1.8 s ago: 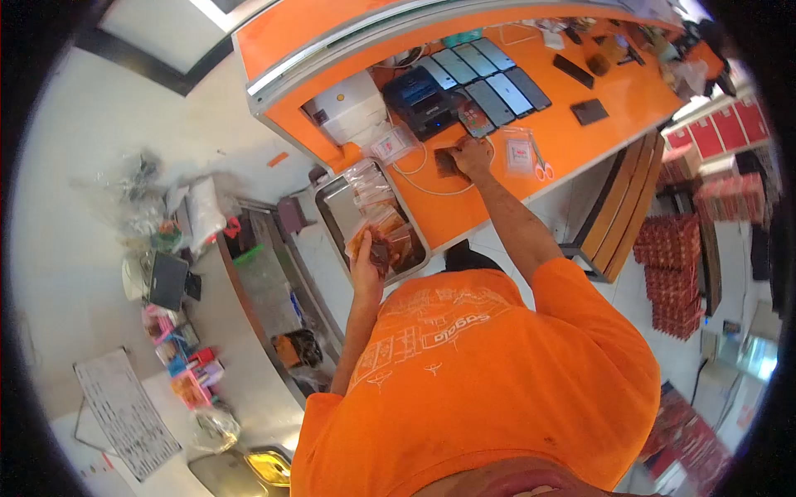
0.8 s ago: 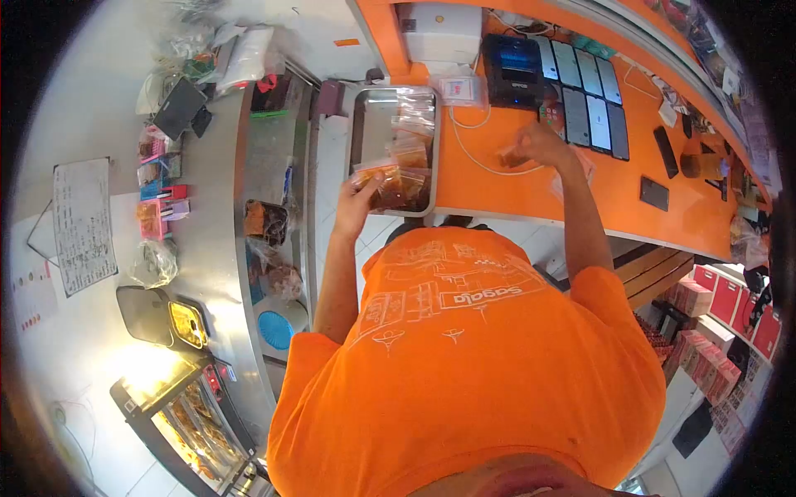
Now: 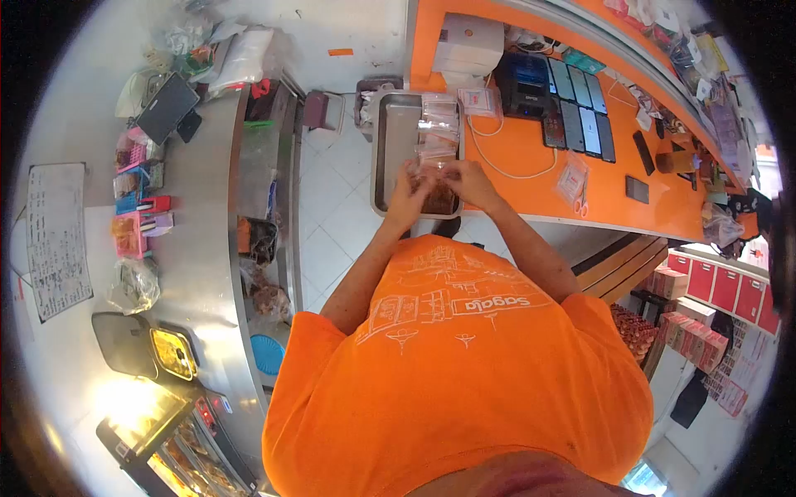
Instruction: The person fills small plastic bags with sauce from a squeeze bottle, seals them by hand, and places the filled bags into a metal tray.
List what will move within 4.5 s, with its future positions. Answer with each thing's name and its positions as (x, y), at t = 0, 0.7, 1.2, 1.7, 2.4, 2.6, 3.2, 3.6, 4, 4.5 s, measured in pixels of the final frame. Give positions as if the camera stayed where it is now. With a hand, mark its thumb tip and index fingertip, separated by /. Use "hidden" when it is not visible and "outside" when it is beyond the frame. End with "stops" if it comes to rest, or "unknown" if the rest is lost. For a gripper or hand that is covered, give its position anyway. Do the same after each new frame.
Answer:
small sauce-filled bag: (438, 194) (451, 195) (470, 203) (470, 203) hidden hidden hidden hidden hidden hidden
bunch of sauce-filled bags: (434, 193) (439, 189) (464, 186) stops
left hand: (431, 183)/(413, 158) (448, 211)/(448, 175) (395, 167)/(373, 158) (431, 170)/(398, 142) (602, 404)/(620, 387) (607, 401)/(624, 385) (657, 362)/(666, 352) (601, 347)/(601, 339) (570, 333)/(565, 323) (573, 344)/(568, 334)
right hand: (446, 181)/(444, 174) (454, 202)/(475, 187) (460, 211)/(462, 202) (493, 257)/(495, 253) (452, 399)/(448, 396) (455, 401)/(450, 397) (529, 389)/(522, 386) (549, 379)/(543, 377) (568, 386)/(563, 384) (542, 387)/(537, 385)

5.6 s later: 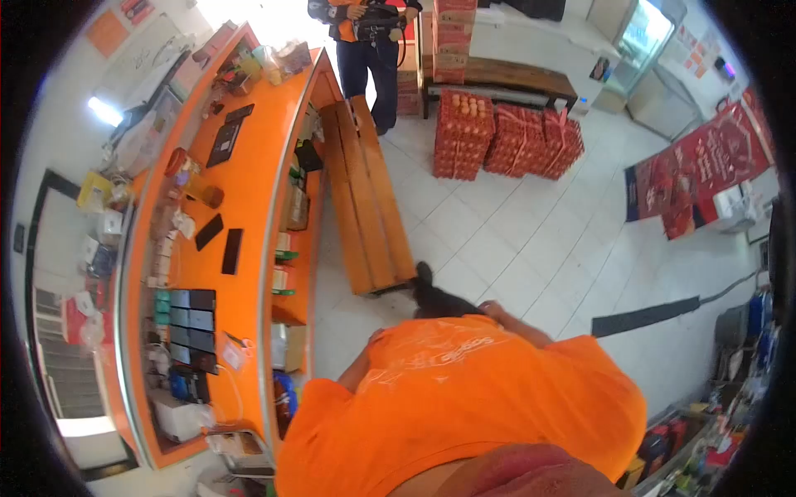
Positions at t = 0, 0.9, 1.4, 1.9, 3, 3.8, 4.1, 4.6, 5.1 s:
clear labelled packet of zip bags: (233, 354) (233, 354) (233, 354) (233, 354) hidden (221, 349) (259, 328) (242, 136) (298, 307)
left hand: (400, 329)/(395, 328) (370, 328)/(369, 332) (328, 274)/(329, 277) (293, 417)/(299, 417) (267, 472)/(279, 478) (224, 354)/(209, 354) (255, 341)/(240, 327) (198, 386)/(190, 393) (204, 416)/(201, 416)
right hand: (476, 317)/(479, 315) (452, 277)/(456, 276) (388, 228)/(389, 228) (380, 266)/(385, 267) (334, 303)/(339, 302) (350, 301)/(351, 299) (259, 311)/(257, 304) (251, 172)/(257, 158) (272, 285)/(270, 284)

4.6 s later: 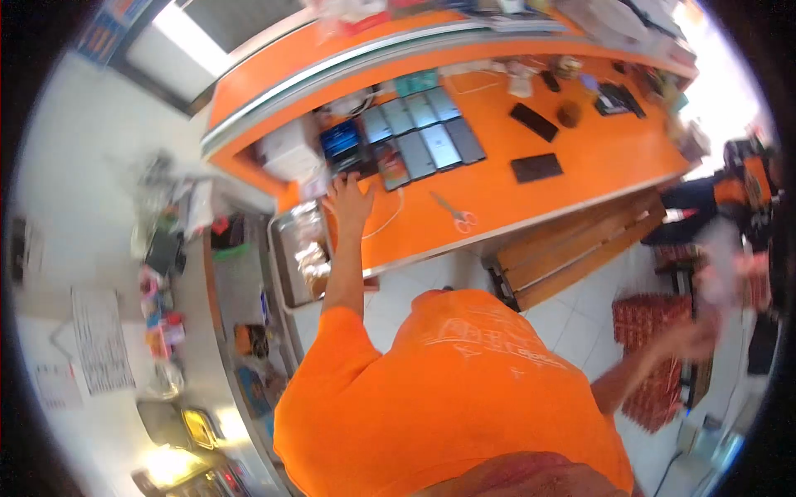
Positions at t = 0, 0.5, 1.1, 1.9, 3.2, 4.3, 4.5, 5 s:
clear labelled packet of zip bags: (719, 263) (542, 302) (464, 240) (540, 321) hidden (564, 330) (594, 286) (587, 252)
pinkish packet of zip bags: (313, 185) (307, 176) (286, 183) (482, 227) (600, 321) (511, 129) stops
left hand: (376, 187)/(355, 175) (319, 187)/(316, 181) (284, 196)/(279, 188) (475, 202)/(496, 214) (604, 299)/(603, 317) (582, 150)/(582, 133) (610, 261)/(620, 254) (594, 241)/(597, 231)
right hand: (703, 302)/(709, 299) (567, 278)/(564, 271) (483, 221)/(476, 213) (545, 300)/(549, 299) (542, 394)/(541, 394) (580, 330)/(582, 338) (610, 290)/(612, 291) (606, 269)/(604, 268)

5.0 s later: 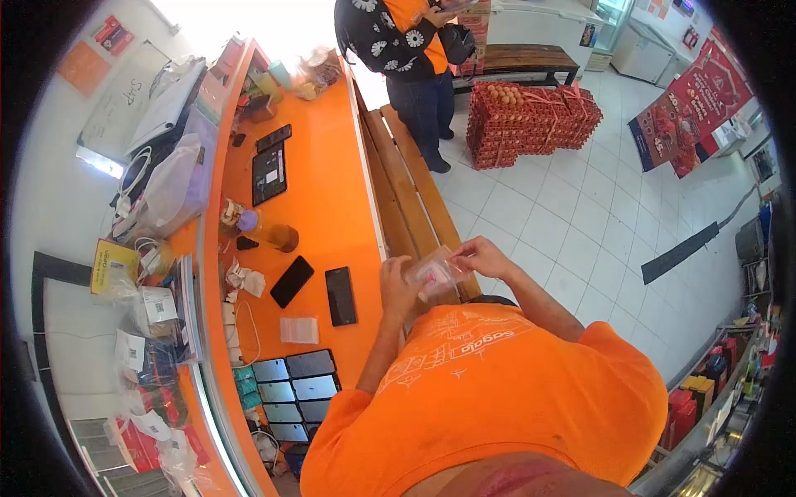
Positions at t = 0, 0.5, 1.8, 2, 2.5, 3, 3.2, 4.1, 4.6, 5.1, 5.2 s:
clear labelled packet of zip bags: (434, 273) (437, 272) (450, 270) (453, 273) (451, 278) (457, 277) (458, 285) (439, 266) (398, 246) stops
small clear empty zip bags: hidden hidden hidden hidden hidden hidden hidden (478, 222) (493, 224) (486, 234) (488, 236)
left hand: (424, 272)/(413, 265) (429, 270)/(425, 266) (454, 286)/(435, 250) (457, 286)/(439, 252) (462, 292)/(442, 258) (470, 292)/(449, 259) (471, 296)/(451, 261) (434, 276)/(430, 269) (400, 255)/(397, 246) (393, 253)/(379, 243) (392, 250)/(378, 241)
right hand: (456, 261)/(455, 262) (443, 255)/(447, 253) (457, 269)/(447, 267) (458, 276)/(445, 275) (453, 277)/(449, 277) (465, 280)/(457, 281) (464, 288)/(453, 288) (493, 218)/(485, 215) (492, 206)/(493, 221) (483, 219)/(487, 232) (485, 220)/(488, 233)

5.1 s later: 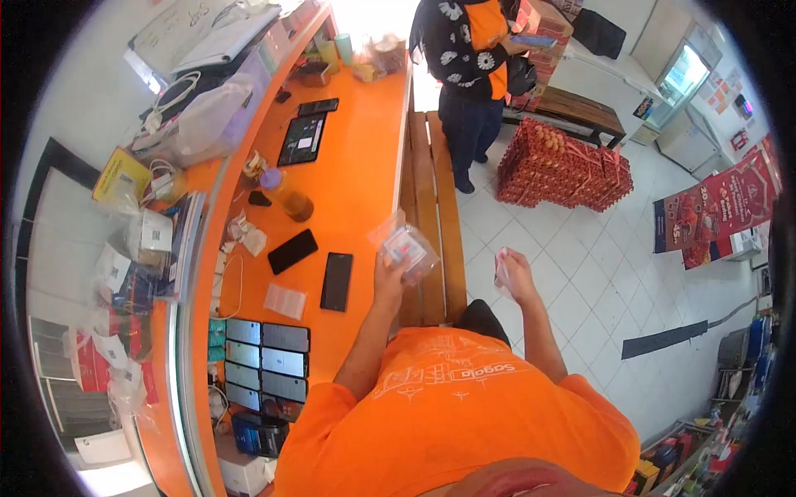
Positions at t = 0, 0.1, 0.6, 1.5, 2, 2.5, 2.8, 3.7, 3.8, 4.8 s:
clear labelled packet of zip bags: (405, 250) (405, 252) (338, 202) stops
pinkish packet of zip bags: (285, 301) (285, 301) (285, 301) (285, 301) (277, 299) (413, 269) (442, 279) (419, 298) (419, 290) (415, 300)
small clear empty zip bags: (501, 267) (502, 270) (471, 283) (307, 267) stops
left hand: (407, 257)/(395, 243) (406, 253)/(394, 240) (424, 243)/(419, 230) (305, 271)/(287, 271) (279, 289)/(253, 297) (410, 296)/(393, 246) (440, 303)/(445, 263) (409, 301)/(399, 304) (410, 301)/(398, 297) (428, 301)/(413, 280)
right hand: (501, 252)/(501, 266) (503, 253)/(501, 267) (484, 272)/(479, 272) (458, 294)/(455, 281) (461, 291)/(458, 278) (445, 272)/(437, 267) (461, 273)/(455, 273) (436, 291)/(441, 290) (433, 291)/(440, 289) (426, 300)/(423, 290)

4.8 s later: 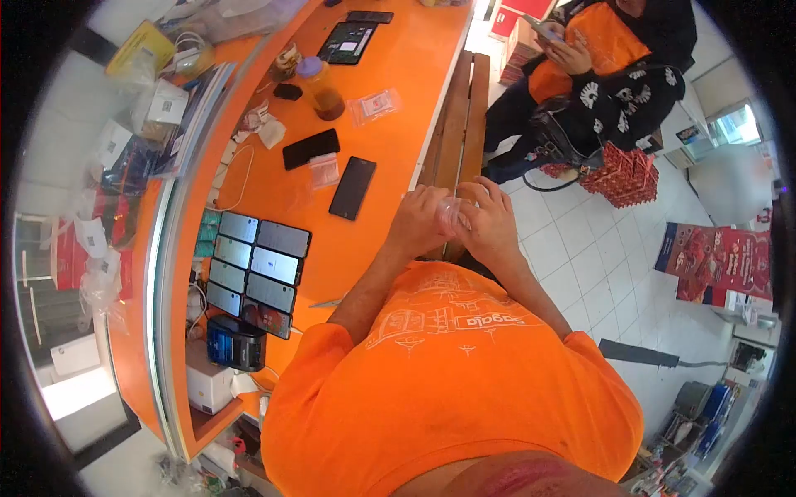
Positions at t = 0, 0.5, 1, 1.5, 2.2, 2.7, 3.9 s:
pinkish packet of zip bags: (449, 216) (381, 215) (302, 249) (289, 220) (323, 246) (247, 178) (260, 176)
thin stack of empty zip bags: hidden (407, 189) (311, 186) (306, 187) (306, 187) (312, 185) (315, 180)
left hand: (457, 224)/(448, 197) (407, 227)/(381, 202) (342, 246)/(293, 237) (342, 217)/(307, 202) (357, 246)/(326, 230) (269, 181)/(256, 175) (358, 187)/(358, 181)
right hand: (458, 221)/(458, 209) (419, 183)/(417, 178) (316, 200)/(317, 188) (325, 205)/(318, 203) (316, 170)/(319, 165) (327, 205)/(324, 187) (465, 216)/(463, 198)

